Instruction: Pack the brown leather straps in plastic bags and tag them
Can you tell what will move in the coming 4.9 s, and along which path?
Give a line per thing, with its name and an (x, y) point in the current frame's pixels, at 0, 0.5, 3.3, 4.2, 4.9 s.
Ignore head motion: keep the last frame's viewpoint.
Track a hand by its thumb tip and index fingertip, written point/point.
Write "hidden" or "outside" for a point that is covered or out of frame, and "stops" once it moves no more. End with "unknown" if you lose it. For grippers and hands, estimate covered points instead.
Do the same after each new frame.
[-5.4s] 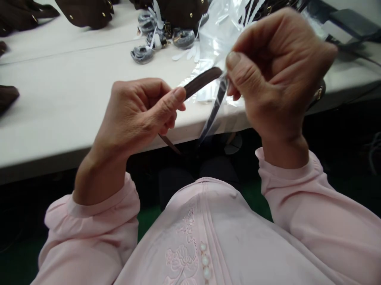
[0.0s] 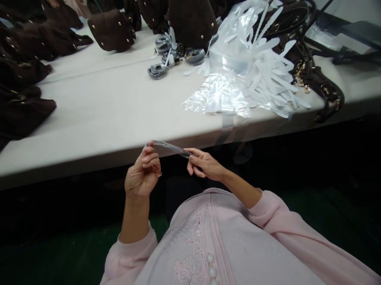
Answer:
brown leather strap: (177, 150) (179, 155) (177, 167) (183, 146) (183, 161)
clear plastic sleeve bag: (176, 150) (179, 155) (177, 164) (183, 144) (183, 159)
left hand: (151, 151)/(148, 140) (141, 135)/(144, 130) unknown
right hand: (189, 156)/(180, 150) (194, 174)/(185, 169) (187, 155)/(183, 168) (191, 168)/(195, 169) (194, 149)/(193, 166)

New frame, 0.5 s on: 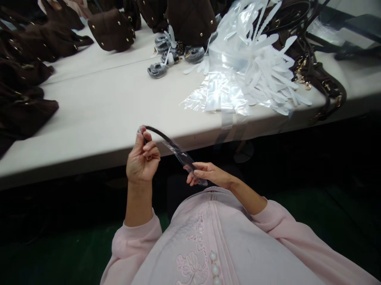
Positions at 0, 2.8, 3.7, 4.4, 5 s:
brown leather strap: (179, 154) (175, 164) (182, 144) (181, 159) (176, 141)
clear plastic sleeve bag: (179, 154) (175, 161) (181, 142) (181, 157) (176, 141)
right hand: (194, 172)/(184, 168) (184, 152)/(181, 166) (189, 166)/(193, 166) (192, 147)/(192, 163) (189, 159)/(184, 176)

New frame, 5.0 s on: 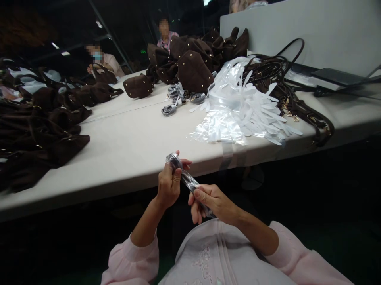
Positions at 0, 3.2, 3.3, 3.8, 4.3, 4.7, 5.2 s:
brown leather strap: (183, 173) (169, 167) (172, 163) (195, 162) (201, 189) (203, 195) (203, 185)
clear plastic sleeve bag: (183, 173) (170, 167) (173, 163) (194, 161) (200, 188) (202, 194) (203, 185)
left hand: (177, 168)/(178, 153) (164, 173)/(182, 153) (168, 169)/(181, 150) (198, 169)/(199, 161) (205, 202)/(197, 201) (206, 208)/(201, 208) (198, 195)/(213, 192)

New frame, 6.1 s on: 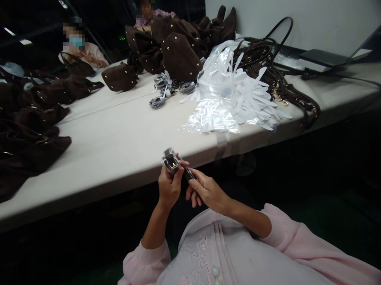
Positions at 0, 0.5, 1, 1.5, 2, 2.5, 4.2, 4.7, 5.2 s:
brown leather strap: (173, 162) (182, 162) (208, 188) (213, 190) (209, 196) (208, 196) (194, 183) (195, 184) (173, 173)
clear plastic sleeve bag: (173, 162) (182, 161) (207, 188) (212, 191) (209, 198) (208, 197) (194, 183) (195, 184) (172, 173)
left hand: (180, 167)/(179, 160) (187, 167)/(189, 165) (213, 197)/(215, 189) (217, 195)/(218, 193) (213, 197)/(215, 195) (205, 192)/(211, 189) (210, 179)/(214, 190) (196, 194)/(208, 195) (172, 175)/(174, 163)
right hand: (188, 181)/(182, 175) (189, 183)/(190, 183) (219, 170)/(211, 176) (221, 175)/(216, 177) (217, 206)/(208, 186) (215, 192)/(213, 190) (200, 187)/(192, 175) (193, 171)/(184, 168) (192, 187)/(185, 184)

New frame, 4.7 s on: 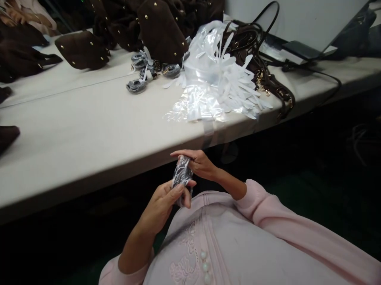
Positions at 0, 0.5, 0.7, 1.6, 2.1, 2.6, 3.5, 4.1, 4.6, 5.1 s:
brown leather strap: (182, 174) (157, 165) (164, 165) (188, 193) (179, 170) (155, 157) (181, 173) (191, 189) (189, 195) (194, 203)
clear plastic sleeve bag: (182, 174) (156, 164) (163, 165) (187, 193) (179, 170) (155, 157) (180, 173) (190, 189) (189, 196) (193, 206)
left hand: (183, 184)/(196, 184) (156, 166)/(158, 154) (170, 166)/(165, 152) (188, 203)/(194, 204) (173, 181)/(189, 172) (161, 163)/(163, 149) (185, 182)/(180, 186) (195, 202)/(197, 202) (192, 202)/(195, 203) (193, 210)/(200, 213)
right hand: (179, 161)/(170, 158) (178, 177)/(172, 175) (179, 183)/(173, 172) (189, 182)/(194, 184) (191, 162)/(180, 162) (180, 183)/(172, 184) (190, 171)/(183, 186) (193, 186)/(185, 179) (195, 191)/(188, 187) (199, 207)/(189, 197)

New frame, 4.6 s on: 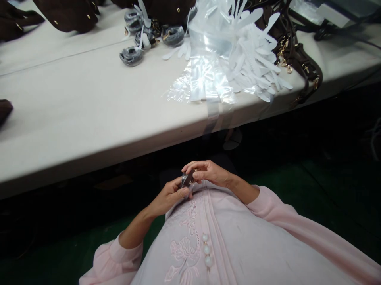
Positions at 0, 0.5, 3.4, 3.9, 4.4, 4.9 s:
brown leather strap: (188, 180) (191, 189) (166, 175) (174, 172) (171, 172) (174, 171)
clear plastic sleeve bag: (187, 182) (190, 192) (166, 176) (176, 173) stops
white serrated plastic tag: hidden hidden (146, 131) (195, 174) (199, 173) (201, 176)
left hand: (190, 188)/(193, 189) (190, 196)/(198, 198) (162, 177)/(173, 179) (173, 176)/(180, 179) (171, 176)/(177, 178) (167, 169)/(176, 170)
right hand: (193, 178)/(187, 173) (196, 194)/(187, 183) (163, 137)/(159, 131) (201, 184)/(196, 175) (206, 174)/(207, 178) (209, 176)/(209, 180)

